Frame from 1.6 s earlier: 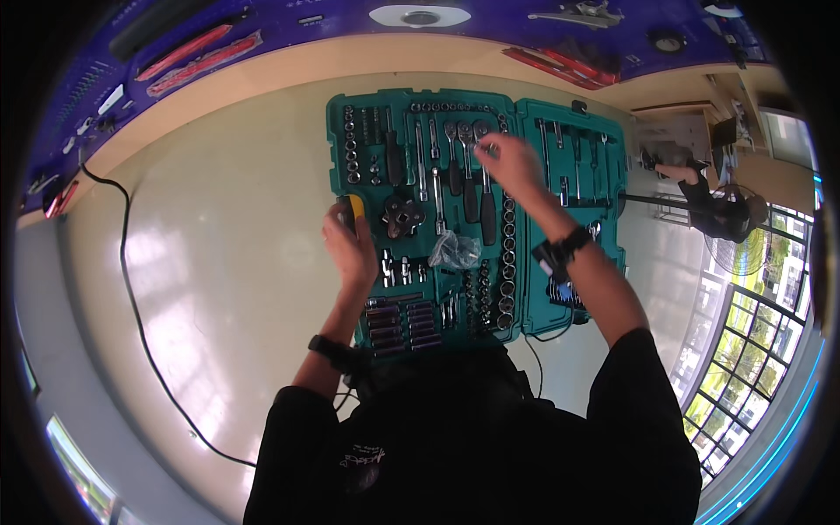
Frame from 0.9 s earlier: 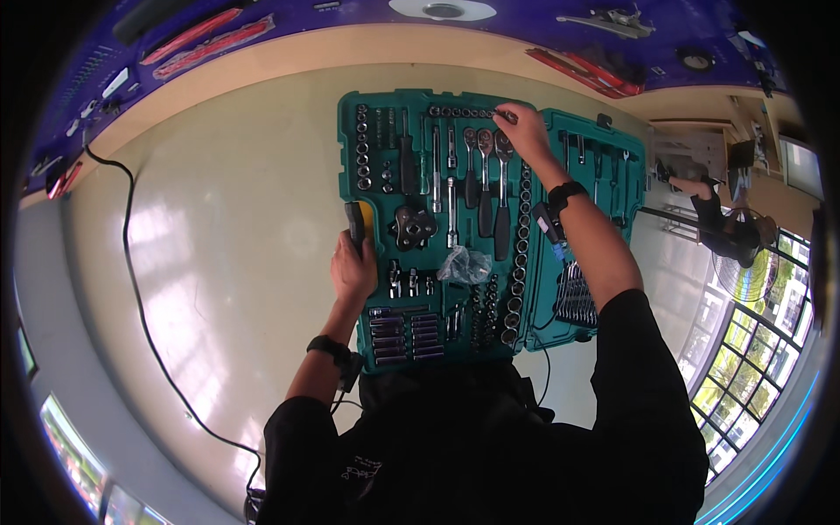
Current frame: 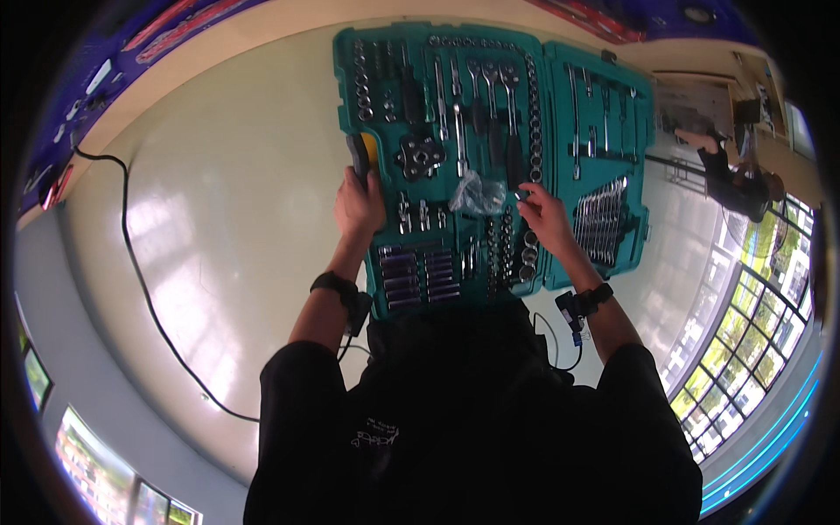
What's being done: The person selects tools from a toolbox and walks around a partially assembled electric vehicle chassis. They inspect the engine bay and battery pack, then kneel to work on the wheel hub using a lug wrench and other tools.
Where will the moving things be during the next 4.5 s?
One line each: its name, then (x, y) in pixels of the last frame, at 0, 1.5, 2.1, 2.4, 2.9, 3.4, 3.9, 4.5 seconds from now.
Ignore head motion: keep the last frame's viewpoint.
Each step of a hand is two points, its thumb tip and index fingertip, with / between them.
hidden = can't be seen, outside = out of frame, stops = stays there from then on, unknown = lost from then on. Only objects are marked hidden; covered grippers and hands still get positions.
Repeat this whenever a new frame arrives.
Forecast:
small chrome socket: (521, 196) hidden hidden hidden hidden hidden hidden (267, 500)
left hand: (373, 174)/(359, 178) (382, 383)/(384, 379) (410, 407)/(414, 402) (400, 423)/(402, 417) (380, 430)/(382, 424) (311, 478)/(312, 474) (292, 471)/(293, 466) (315, 512)/(321, 517)
right hand: (521, 206)/(523, 194) (470, 130)/(461, 115) (360, 303)/(362, 288) (313, 417)/(307, 404) (289, 452)/(287, 445) (232, 429)/(232, 425) (218, 448)/(218, 444) (265, 495)/(266, 493)

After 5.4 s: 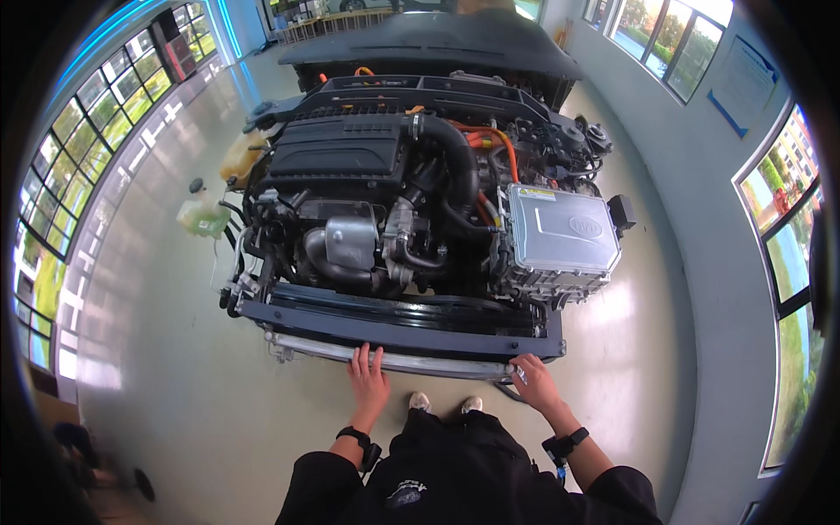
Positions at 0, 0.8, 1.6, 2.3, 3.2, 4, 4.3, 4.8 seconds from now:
small chrome socket: (520, 374) (540, 382) (571, 382) hidden hidden hidden hidden hidden
left hand: (382, 372)/(381, 349) (379, 371)/(377, 350) (378, 381)/(373, 353) (516, 397)/(508, 388) (623, 239)/(618, 241) (650, 163)/(648, 165) (647, 140)/(645, 142) (611, 123)/(609, 125)
right hand: (517, 377)/(515, 364) (535, 379)/(534, 360) (565, 380)/(565, 367) (646, 375)/(642, 373) (689, 262)/(687, 262) (666, 137)/(656, 129) (655, 117)/(646, 110) (631, 103)/(623, 100)

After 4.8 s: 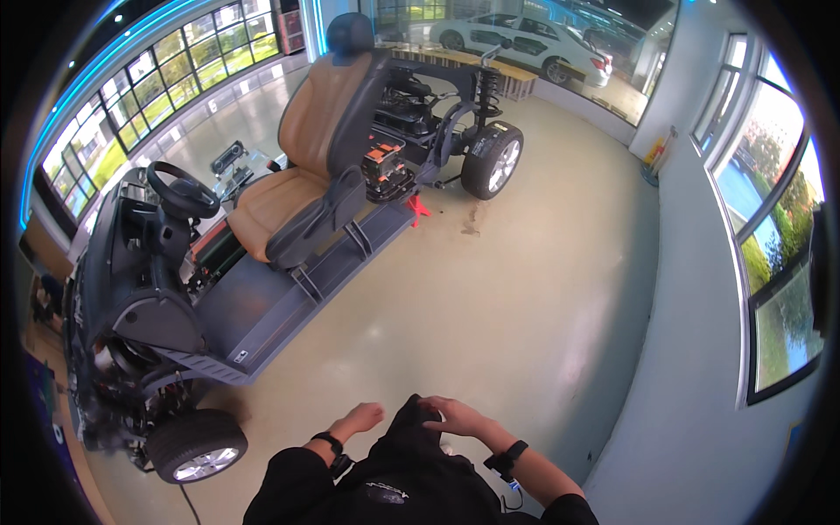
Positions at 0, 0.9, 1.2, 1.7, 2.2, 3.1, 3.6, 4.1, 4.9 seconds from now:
left hand: (382, 415)/(381, 414) (463, 264)/(457, 270) (469, 260)/(466, 267) (470, 223)/(467, 231) (480, 174)/(476, 178) (503, 161)/(501, 165) (500, 168)/(500, 172) (496, 187)/(499, 190) (493, 178)/(495, 181)
right hand: (427, 428)/(423, 402) (581, 295)/(580, 299) (580, 254)/(581, 258) (559, 196)/(560, 200) (564, 175)/(564, 179) (569, 167)/(569, 171) (536, 135)/(537, 138) (487, 111)/(485, 107) (484, 110)/(489, 111)

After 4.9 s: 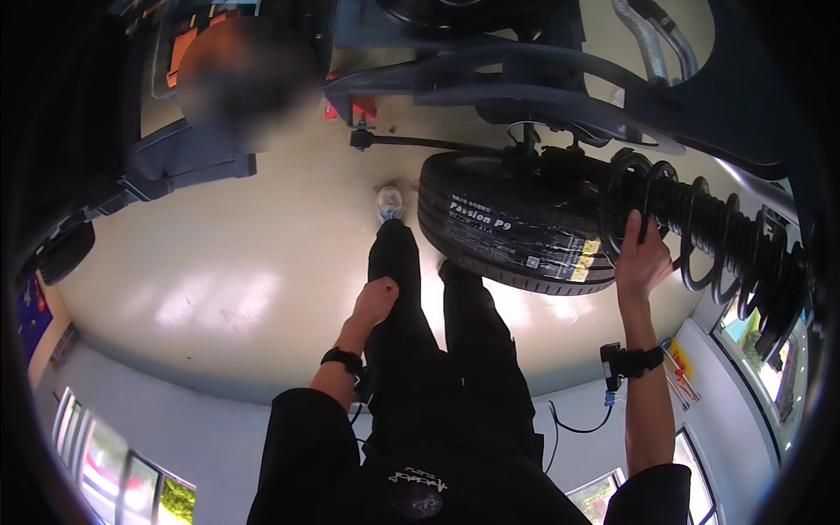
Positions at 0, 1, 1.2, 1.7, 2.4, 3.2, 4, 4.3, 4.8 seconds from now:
left hand: (395, 289)/(396, 290) (402, 251)/(403, 253) (393, 255)/(393, 256) (405, 245)/(406, 246) (389, 245)/(390, 247) (351, 262)/(351, 266) (444, 316)/(445, 306) (506, 330)/(500, 318) (578, 285)/(571, 289)
right hand: (635, 213)/(641, 222) (638, 223)/(639, 236) (638, 223)/(639, 234) (635, 227)/(639, 238) (649, 232)/(652, 242) (641, 228)/(643, 237) (559, 385)/(557, 383) (547, 389)/(546, 386) (630, 362)/(626, 363)

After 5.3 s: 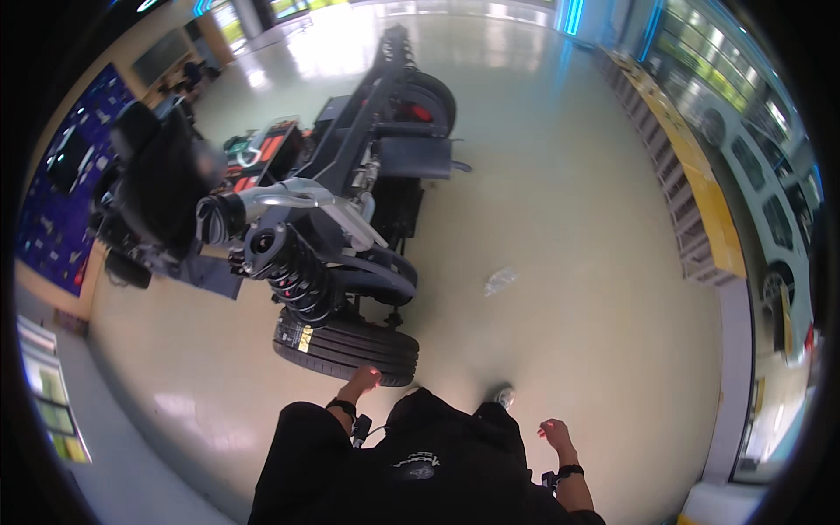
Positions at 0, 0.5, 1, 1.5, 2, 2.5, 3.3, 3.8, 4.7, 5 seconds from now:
left hand: (382, 377)/(382, 381) (421, 385)/(421, 390) (488, 213)/(487, 220) (484, 205)/(485, 212) (487, 164)/(488, 170) (462, 101)/(462, 106) (426, 56)/(415, 52) (417, 58)/(407, 56) (411, 64)/(412, 58) (410, 67)/(415, 57)
right hand: (544, 428)/(542, 432) (574, 334)/(574, 339) (601, 255)/(600, 260) (597, 179)/(596, 183) (555, 120)/(556, 124) (541, 95)/(543, 98) (486, 54)/(487, 57) (444, 51)/(446, 53) (403, 51)/(405, 52) (388, 49)/(391, 50)

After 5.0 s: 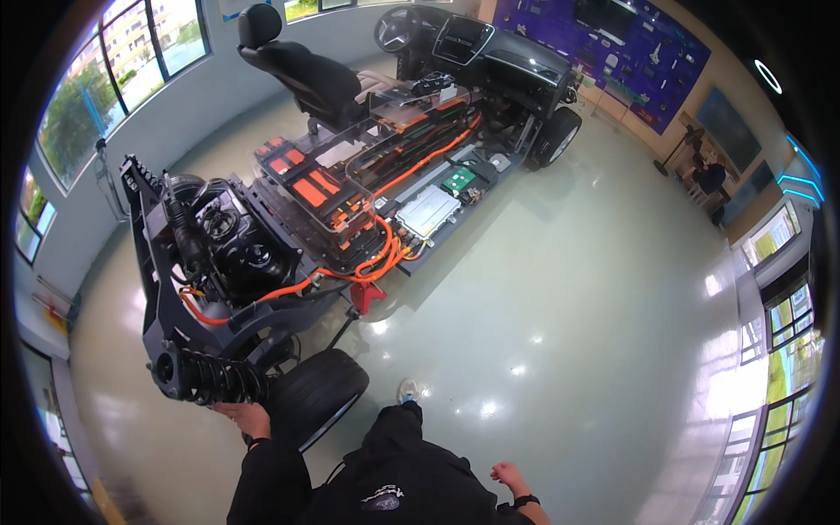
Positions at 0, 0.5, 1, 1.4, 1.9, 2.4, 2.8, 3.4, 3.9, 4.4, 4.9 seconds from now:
left hand: (251, 409)/(216, 405) (259, 400)/(230, 400) (421, 334)/(418, 337) (453, 322)/(450, 321) (436, 323)/(430, 330) (440, 341)/(434, 351) (444, 329)/(439, 337) (452, 320)/(443, 324) (448, 324)/(442, 326) (489, 279)/(483, 278) (366, 520)/(365, 519)
right hand: (494, 466)/(493, 470) (504, 384)/(503, 388) (551, 343)/(549, 347) (563, 325)/(561, 329) (551, 300)/(550, 305) (549, 301)/(548, 305) (550, 305)/(549, 309) (553, 309)/(551, 313) (549, 322)/(547, 326) (539, 315)/(539, 317) (436, 399)/(442, 398)

